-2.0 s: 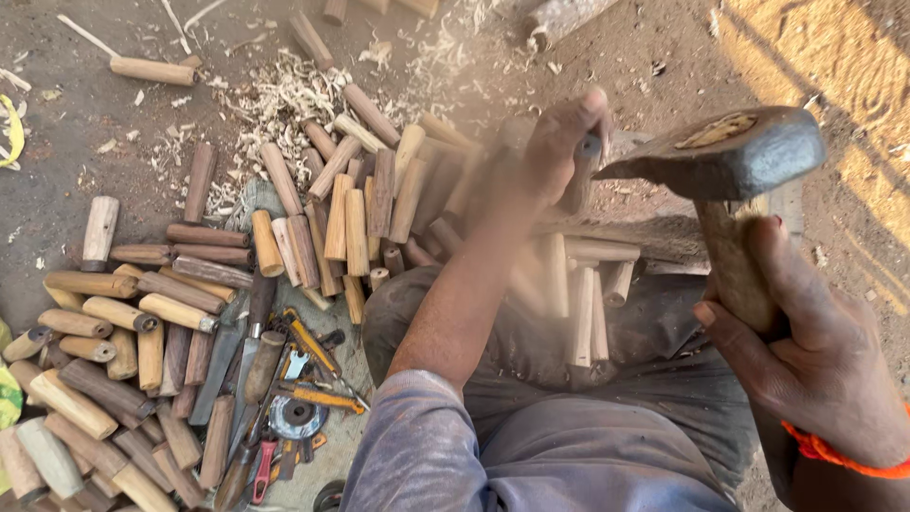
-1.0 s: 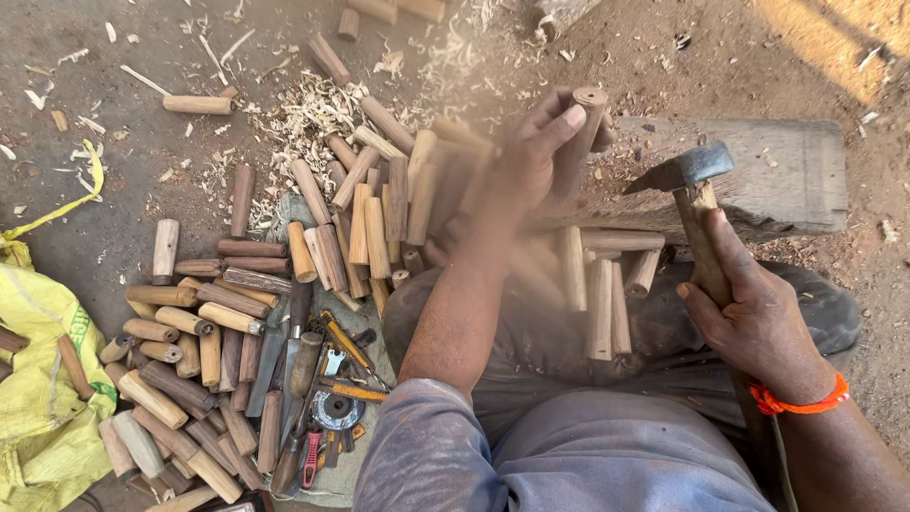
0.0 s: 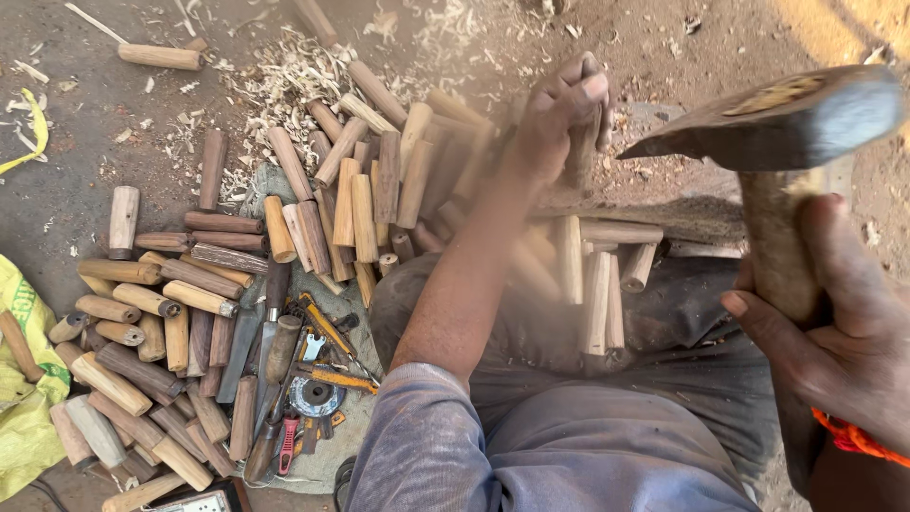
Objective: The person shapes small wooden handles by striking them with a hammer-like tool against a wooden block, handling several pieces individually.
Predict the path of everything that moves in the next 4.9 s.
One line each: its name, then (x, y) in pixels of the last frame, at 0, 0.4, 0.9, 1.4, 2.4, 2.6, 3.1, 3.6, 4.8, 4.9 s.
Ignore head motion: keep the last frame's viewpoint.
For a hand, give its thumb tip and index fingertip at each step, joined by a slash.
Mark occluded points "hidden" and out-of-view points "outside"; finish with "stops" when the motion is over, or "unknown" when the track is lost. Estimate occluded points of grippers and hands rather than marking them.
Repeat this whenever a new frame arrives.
adze with iron head and wooden shaft: (781, 228) (700, 212) (712, 224) (749, 231) (724, 230) (676, 227) (704, 228) (708, 226) (761, 207) (794, 224)
short dark brown wooden handle: (583, 145) (590, 137) (595, 155) (575, 152) (580, 140) (581, 145) (589, 136) (584, 141) (596, 154) (597, 161)
left hand: (604, 88)/(603, 101) (604, 63)/(663, 107) (599, 70)/(611, 106) (596, 89)/(596, 115) (586, 67)/(601, 78) (585, 63)/(595, 74) (590, 73)/(597, 70) (604, 92)/(608, 102) (621, 103)/(621, 111) (626, 107)/(624, 112)
right hand: (737, 302)/(819, 204) (676, 263)/(723, 173) (742, 313)/(820, 238) (722, 310)/(771, 214) (696, 300)/(739, 208) (669, 281)/(680, 190) (687, 282)/(716, 199) (693, 283)/(731, 196) (734, 290)/(780, 186) (743, 288)/(783, 195)

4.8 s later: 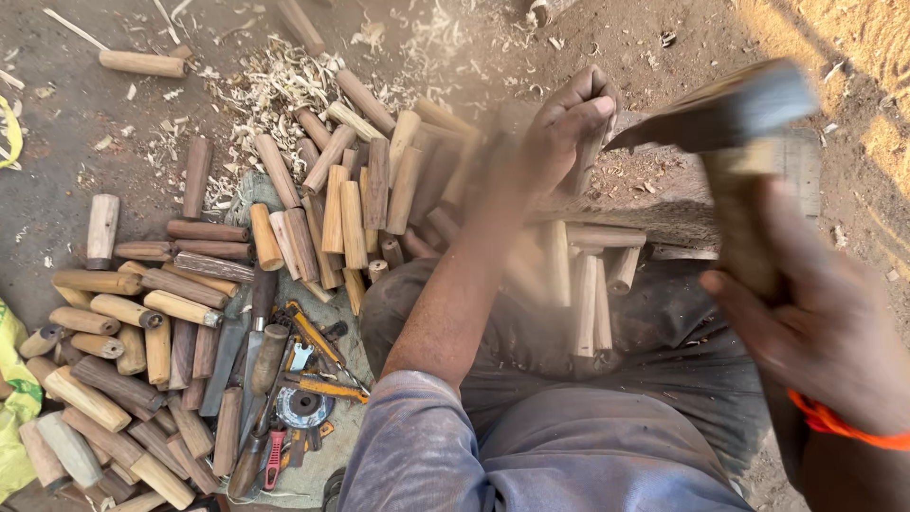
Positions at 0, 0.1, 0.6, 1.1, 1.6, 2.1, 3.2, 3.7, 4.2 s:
adze with iron head and wooden shaft: (742, 206) (773, 221) (713, 214) (708, 209) (672, 222) (710, 215) (762, 213) (734, 222) (684, 231)
short dark brown wooden handle: (583, 156) (584, 164) (582, 169) (583, 169) (586, 165) (584, 167) (566, 161) (559, 157) (558, 148)
left hand: (607, 107)/(607, 115) (612, 111)/(609, 116) (616, 110)/(612, 113) (620, 110)/(604, 114) (626, 108)/(610, 115) (618, 112)/(614, 122) (586, 105)/(585, 124) (570, 100)/(575, 118) (567, 78)/(581, 122)
right hand: (718, 287)/(759, 186) (726, 284)/(762, 194) (696, 293)/(727, 202) (695, 279)/(725, 188) (675, 279)/(692, 190) (706, 256)/(753, 158) (723, 278)/(776, 186) (711, 294)/(752, 201) (677, 297)/(686, 215)

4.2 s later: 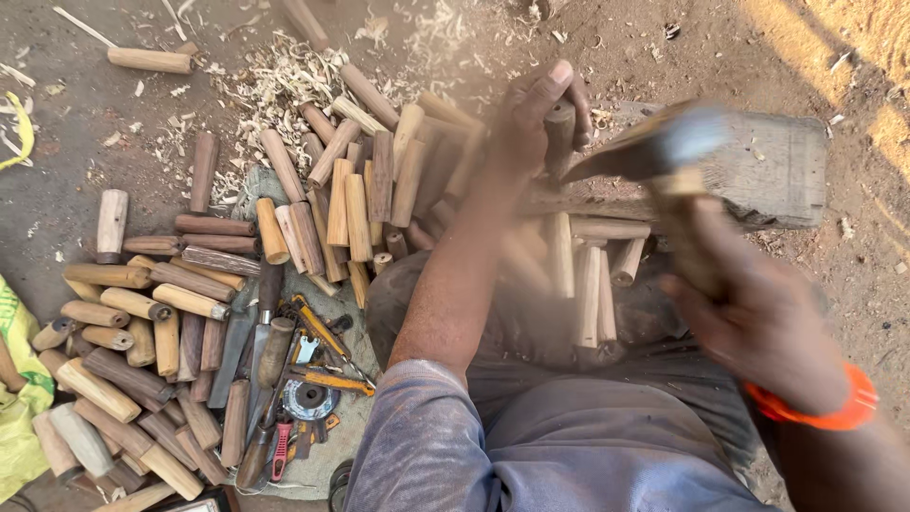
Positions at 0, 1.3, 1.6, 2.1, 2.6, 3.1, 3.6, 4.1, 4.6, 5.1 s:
adze with iron head and wooden shaft: (685, 222) (676, 222) (713, 203) (707, 211) (688, 225) (711, 213) (700, 214) (718, 231) (694, 210) (748, 195)
short dark brown wooden handle: (559, 139) (566, 146) (552, 137) (553, 138) (552, 145) (601, 77) (611, 107) (569, 140) stops
left hand: (567, 68)/(582, 113) (587, 77)/(582, 102) (544, 62)/(567, 99) (548, 64)/(565, 101) (541, 63)/(559, 101) (554, 63)/(520, 61) (595, 144)/(618, 110) (551, 65)/(595, 115) (582, 89)/(581, 109) (593, 94)/(593, 113)
right hand: (678, 289)/(687, 205) (669, 279)/(672, 207) (706, 284)/(739, 190) (686, 278)/(719, 181) (671, 273)/(695, 182) (695, 264)/(736, 184) (676, 264)/(718, 183) (701, 258)/(769, 160) (686, 283)/(712, 195) (721, 278)/(788, 183)

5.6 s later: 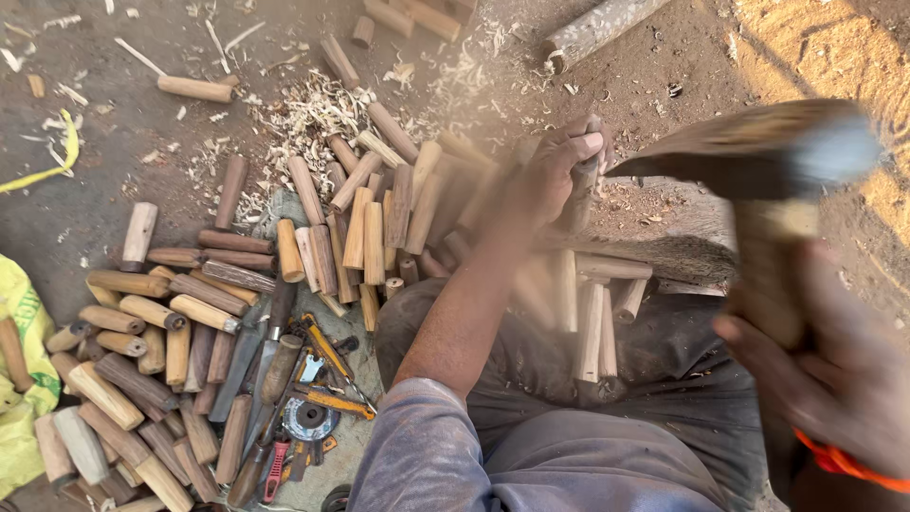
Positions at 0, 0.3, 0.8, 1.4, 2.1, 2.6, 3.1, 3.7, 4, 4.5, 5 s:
adze with iron head and wooden shaft: (772, 256) (695, 236) (742, 243) (714, 243) (764, 247) (751, 244) (701, 246) (692, 265) (694, 264) (724, 246) (707, 232)
short dark brown wooden handle: (580, 191) (578, 195) (588, 191) (581, 195) (581, 181) (574, 190) (573, 189) (609, 167) (577, 181) (581, 191) (583, 198)
left hand: (594, 145)/(595, 164) (599, 145)/(599, 162) (599, 144)/(601, 153) (601, 142)/(597, 155) (580, 139)/(585, 149) (579, 134)/(590, 169) (583, 127)/(592, 155) (605, 202)/(595, 155) (583, 174)/(575, 158) (597, 146)/(604, 156) (609, 137)/(610, 152)
right hand: (721, 327)/(747, 258) (688, 319)/(722, 238) (708, 317)/(755, 227) (691, 316)/(729, 228) (725, 329)/(764, 257) (709, 313)/(759, 227) (687, 316)/(722, 224) (676, 315)/(712, 238) (680, 319)/(715, 238) (691, 316)/(737, 224) (692, 310)/(724, 217)

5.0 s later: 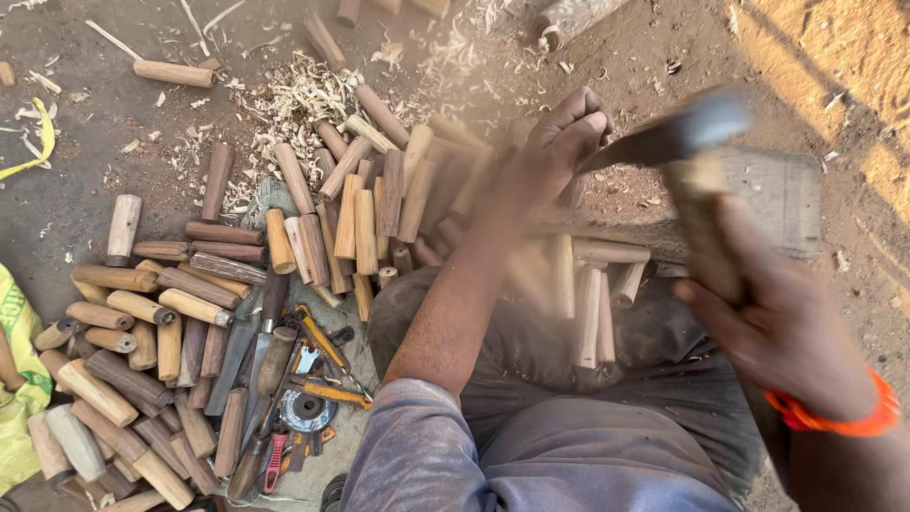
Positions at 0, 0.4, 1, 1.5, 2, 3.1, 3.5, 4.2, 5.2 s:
adze with iron head and wooden shaft: (704, 216) (687, 228) (677, 247) (693, 230) (695, 212) (646, 237) (654, 228) (732, 225) (732, 244)
short dark brown wooden handle: (576, 182) (575, 181) (586, 180) (572, 157) (577, 168) (579, 171) (581, 158) stops
left hand: (603, 118)/(604, 133) (606, 113)/(609, 127) (609, 127)/(611, 133) (604, 99)/(585, 106) (605, 106)/(598, 126) (612, 112)/(608, 128) (616, 105)/(603, 122) (608, 97)/(612, 110) (604, 101)/(596, 111)
right hand: (687, 296)/(722, 201) (680, 298)/(705, 208) (662, 298)/(679, 202) (684, 294)/(710, 213) (675, 284)/(713, 195) (661, 299)/(667, 214) (657, 294)/(669, 211) (714, 302)/(759, 216) (705, 306)/(760, 219)

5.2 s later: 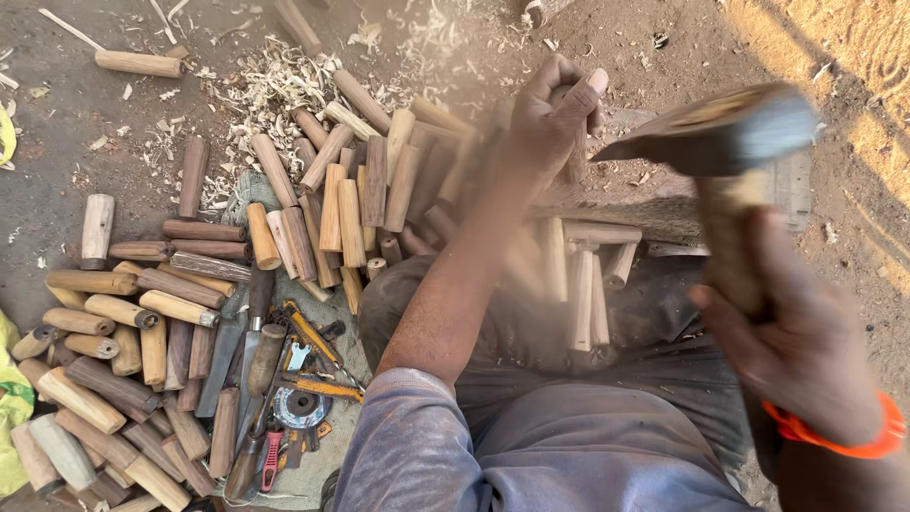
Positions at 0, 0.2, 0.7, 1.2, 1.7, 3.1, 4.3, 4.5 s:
adze with iron head and wooden shaft: (731, 228) (661, 213) (692, 215) (716, 218) (731, 223) (668, 227) (686, 226) (688, 220)
short dark brown wooden handle: (576, 145) (577, 149) (575, 147) (571, 142) (570, 146) (552, 143) (571, 147) (569, 146)
left hand: (600, 79)/(591, 91) (610, 85)/(592, 95) (601, 82)/(592, 99) (591, 73)/(590, 101) (587, 78)/(589, 111) (557, 63)/(561, 110) (590, 92)/(586, 109) (587, 85)/(586, 100)
right hand: (703, 291)/(760, 202) (653, 280)/(676, 193) (677, 285)/(701, 195) (704, 293)/(743, 205) (705, 290)/(751, 203) (666, 294)/(686, 215) (673, 294)/(710, 198) (668, 286)/(698, 193)

